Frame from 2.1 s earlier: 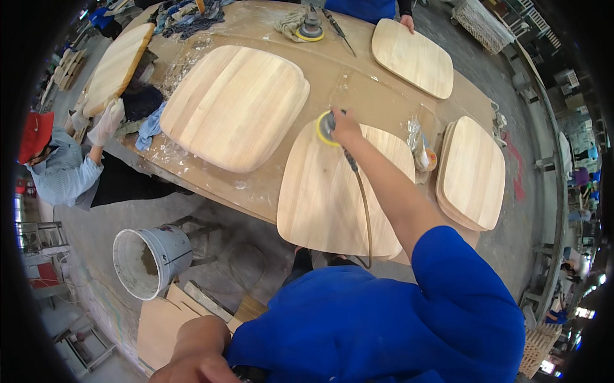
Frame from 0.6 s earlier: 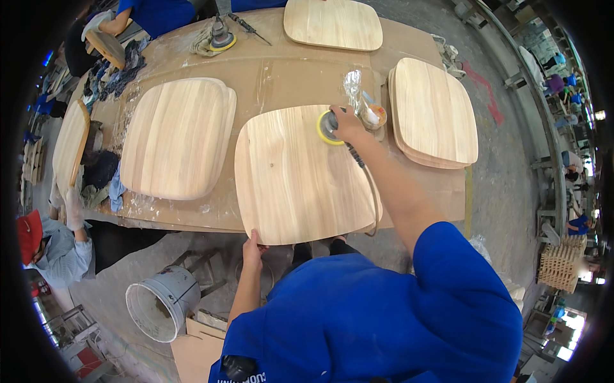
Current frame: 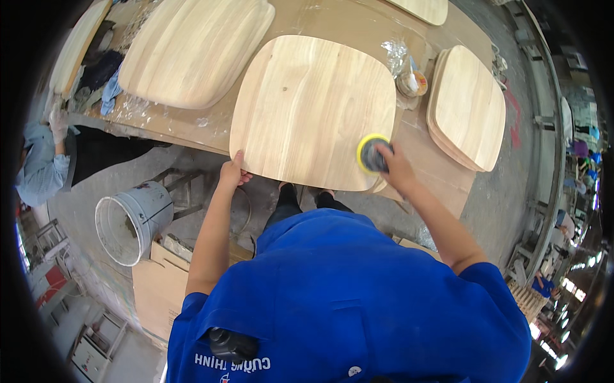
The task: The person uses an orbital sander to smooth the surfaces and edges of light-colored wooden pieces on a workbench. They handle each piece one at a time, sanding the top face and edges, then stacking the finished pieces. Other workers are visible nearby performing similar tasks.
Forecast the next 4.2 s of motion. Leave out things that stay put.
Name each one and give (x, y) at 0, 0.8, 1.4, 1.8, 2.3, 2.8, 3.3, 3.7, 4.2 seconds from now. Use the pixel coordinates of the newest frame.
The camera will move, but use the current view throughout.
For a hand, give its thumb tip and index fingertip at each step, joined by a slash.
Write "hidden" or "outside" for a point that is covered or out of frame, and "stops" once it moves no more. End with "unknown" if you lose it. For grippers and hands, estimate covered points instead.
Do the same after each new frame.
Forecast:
orbital sander with yellow pad: (374, 153) (282, 165) (405, 164) (406, 157) (416, 150) stops
rounded light wooden seat panel: (313, 113) (317, 112) (323, 114) (320, 114) (321, 116) (355, 115) (483, 126) (485, 116) (485, 116)
left hand: (239, 149)/(245, 171) (218, 158)/(220, 165) (243, 141)/(230, 127) (241, 138)/(229, 126) (246, 124)/(236, 125) (235, 122)/(242, 122) (418, 93)/(404, 90) (456, 98)/(446, 84) (214, 333)/(207, 334)
right hand: (382, 170)/(376, 146) (287, 179)/(264, 167) (399, 174)/(412, 152) (399, 164)/(416, 148) (358, 161)/(372, 162) (386, 161)/(395, 155) (483, 167)/(477, 164) (504, 136)/(508, 135) (297, 187)/(285, 180)

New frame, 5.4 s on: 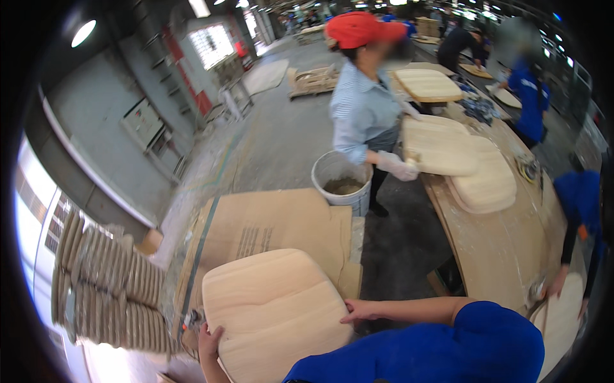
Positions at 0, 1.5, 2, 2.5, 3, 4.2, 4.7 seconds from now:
rounded light wooden seat panel: (273, 316) (494, 272) (490, 273) stops
left hand: (221, 328)/(214, 321) (464, 282)/(476, 285) (448, 290)/(474, 283) (446, 309)/(469, 303) (513, 291)/(522, 279) (496, 304)/(504, 287) (480, 334)/(492, 315)
right hand: (339, 322)/(337, 307) (488, 315)/(486, 316) (522, 299)/(520, 303) (524, 307)/(529, 305) (497, 335)/(514, 326) stops

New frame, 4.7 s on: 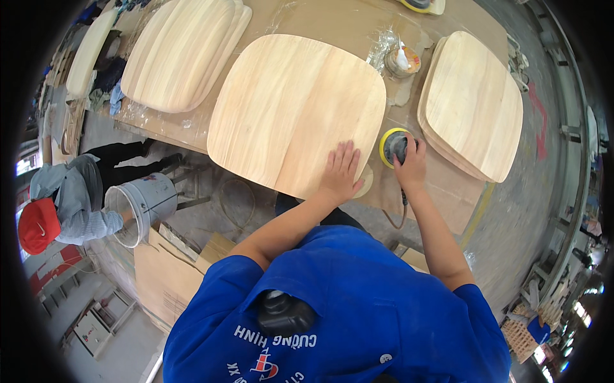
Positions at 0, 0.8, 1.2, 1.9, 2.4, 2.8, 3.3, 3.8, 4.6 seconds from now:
orbital sander with yellow pad: (396, 147) (395, 151) (394, 151) (299, 187) (323, 110) (311, 134) (313, 125) (291, 178) (339, 120)
left hand: (363, 181)/(356, 150) (308, 173)/(292, 149) (328, 196)/(328, 172) (242, 140)/(225, 126) (242, 140)/(225, 126) unknown
right hand: (395, 158)/(407, 134) (397, 154)/(409, 131) (402, 153)/(411, 127) (326, 186)/(305, 174) (343, 109)/(337, 80) (337, 131)/(326, 105) (339, 123)/(331, 95) (324, 179)/(303, 159) (365, 128)/(365, 99)

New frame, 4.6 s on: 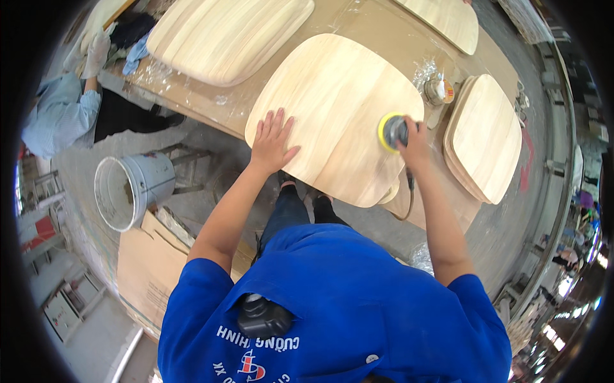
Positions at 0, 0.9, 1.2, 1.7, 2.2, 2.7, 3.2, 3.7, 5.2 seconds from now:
orbital sander with yellow pad: (394, 132) (353, 47) (327, 52) (302, 62) (290, 79) (258, 130) (299, 148) (396, 186) (430, 171)
rounded light wooden seat panel: (334, 119) (331, 117) (330, 119) (329, 115) (328, 117) (334, 110) (343, 116) (345, 122) (363, 128)
left hand: (295, 146)/(290, 116) (274, 157)/(253, 131) (276, 155)/(252, 128) (275, 154)/(251, 126) (265, 149)/(253, 131) (213, 126)/(220, 123) (252, 124)/(248, 114) (258, 129)/(252, 110) (260, 87)/(274, 91)
right hand: (399, 142)/(405, 117) (352, 51)/(359, 28) (330, 55)/(332, 31) (309, 71)/(304, 45) (300, 88)/(288, 64) (272, 142)/(251, 125) (303, 168)/(287, 144) (392, 200)/(407, 179) (383, 174)/(395, 171)

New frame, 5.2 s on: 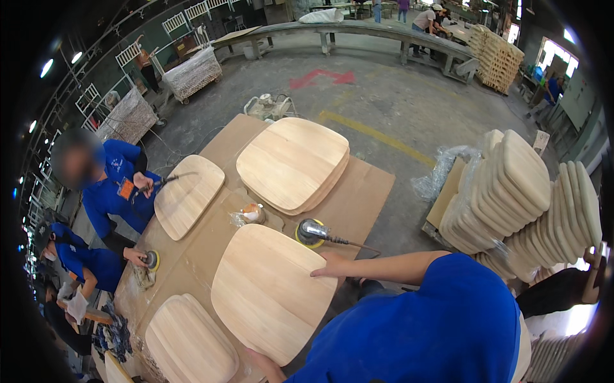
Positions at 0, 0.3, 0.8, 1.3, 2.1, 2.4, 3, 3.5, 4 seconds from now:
rounded light wooden seat panel: (273, 292) (286, 244) (291, 157) (286, 158) stops
rounded light wooden seat panel: hidden hidden hidden outside (487, 381) outside outside (239, 280) (271, 299)
left hand: (243, 346)/(250, 336) (249, 314)/(258, 307) (261, 193)/(263, 206) (273, 340)/(267, 343) (519, 350)/(517, 346) (514, 370)/(516, 365) outside (246, 305)/(228, 298) (316, 322)/(313, 305)
right hand: (313, 275)/(315, 260) (339, 224)/(339, 219) (336, 133)/(338, 138) (261, 173)/(256, 170) (451, 380)/outside (448, 371)/(434, 378) (352, 363)/(360, 362) (254, 215)/(247, 242) (308, 260)/(307, 256)

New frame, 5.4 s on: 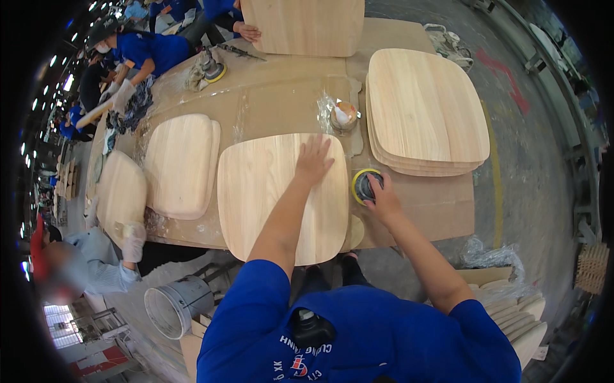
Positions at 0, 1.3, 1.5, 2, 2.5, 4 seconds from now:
orbital sander with yellow pad: (366, 187) (293, 169) (289, 184) (288, 201) (289, 185) (242, 220)
left hand: (330, 160)/(324, 139) (252, 218)/(233, 208) (253, 218)/(234, 207) (254, 218)/(235, 207) (253, 217)/(235, 207) (261, 248)/(241, 236)
right hand: (367, 202)/(371, 175) (316, 173)/(308, 150) (315, 183)/(306, 160) (316, 201)/(306, 177) (316, 185)/(308, 162) (266, 220)/(250, 206)

